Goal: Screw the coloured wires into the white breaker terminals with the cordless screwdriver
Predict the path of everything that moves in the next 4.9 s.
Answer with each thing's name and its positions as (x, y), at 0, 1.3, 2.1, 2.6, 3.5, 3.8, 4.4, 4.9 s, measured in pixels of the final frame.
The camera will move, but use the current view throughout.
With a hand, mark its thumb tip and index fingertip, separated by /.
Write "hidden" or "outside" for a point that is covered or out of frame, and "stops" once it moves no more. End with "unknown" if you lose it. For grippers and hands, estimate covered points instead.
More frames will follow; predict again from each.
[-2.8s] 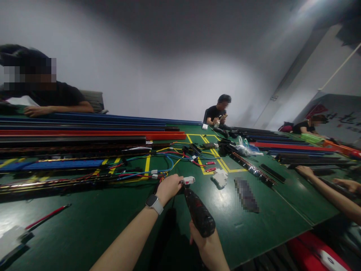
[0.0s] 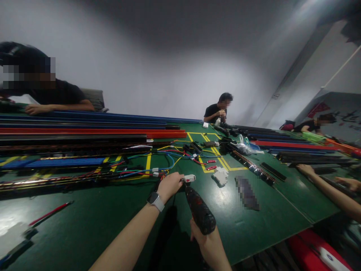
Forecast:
right hand: (191, 216)/(189, 227) (192, 216)/(190, 226) (191, 216)/(189, 223) (192, 216)/(188, 220) (191, 216)/(189, 223) (191, 215)/(189, 223) (191, 217)/(189, 222) (191, 216)/(188, 220)

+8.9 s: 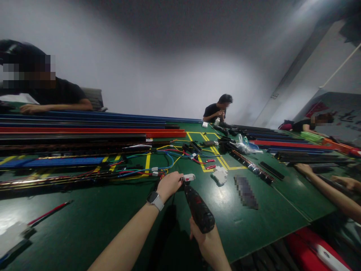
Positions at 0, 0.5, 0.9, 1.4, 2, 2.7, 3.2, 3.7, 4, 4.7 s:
right hand: (191, 216)/(190, 227) (191, 215)/(188, 223) (190, 216)/(188, 218) (191, 215)/(187, 220) (190, 215)/(188, 218) (191, 215)/(189, 223) (190, 215)/(188, 218) (191, 216)/(189, 222) (191, 217)/(188, 218) (190, 216)/(188, 218)

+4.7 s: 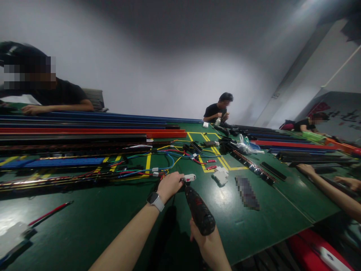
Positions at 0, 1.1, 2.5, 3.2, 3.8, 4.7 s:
right hand: (191, 217)/(188, 219) (191, 217)/(189, 221) (191, 217)/(197, 199) (191, 217)/(190, 209) (191, 217)/(189, 216) (191, 217)/(194, 201)

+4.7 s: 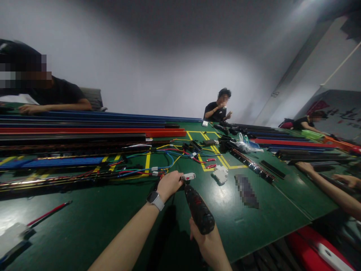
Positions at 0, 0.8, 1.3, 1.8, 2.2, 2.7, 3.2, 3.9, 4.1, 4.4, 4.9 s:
black cordless screwdriver: (199, 209) (198, 208) (198, 209) (215, 217) (207, 200) stops
white circuit breaker: (188, 177) (188, 177) (188, 176) (186, 170) (184, 168) (184, 166) (182, 164) stops
short red wire: (211, 166) (211, 166) (211, 166) (211, 166) (211, 166) (211, 166) (209, 166) (207, 166) (210, 159) (194, 157) (191, 162)
left hand: (183, 179)/(183, 179) (183, 179)/(182, 180) (183, 179)/(183, 179) (181, 174)/(184, 173) (181, 172)/(182, 172) (181, 170)/(182, 168) stops
right hand: (191, 216)/(194, 200) (191, 216)/(191, 207) (192, 216)/(191, 207) (207, 222)/(218, 196) (212, 207)/(209, 182) (213, 205)/(205, 182) (208, 166)/(209, 162) (207, 162)/(208, 158) (205, 156)/(206, 153) (194, 161)/(191, 160) (191, 163)/(187, 164)

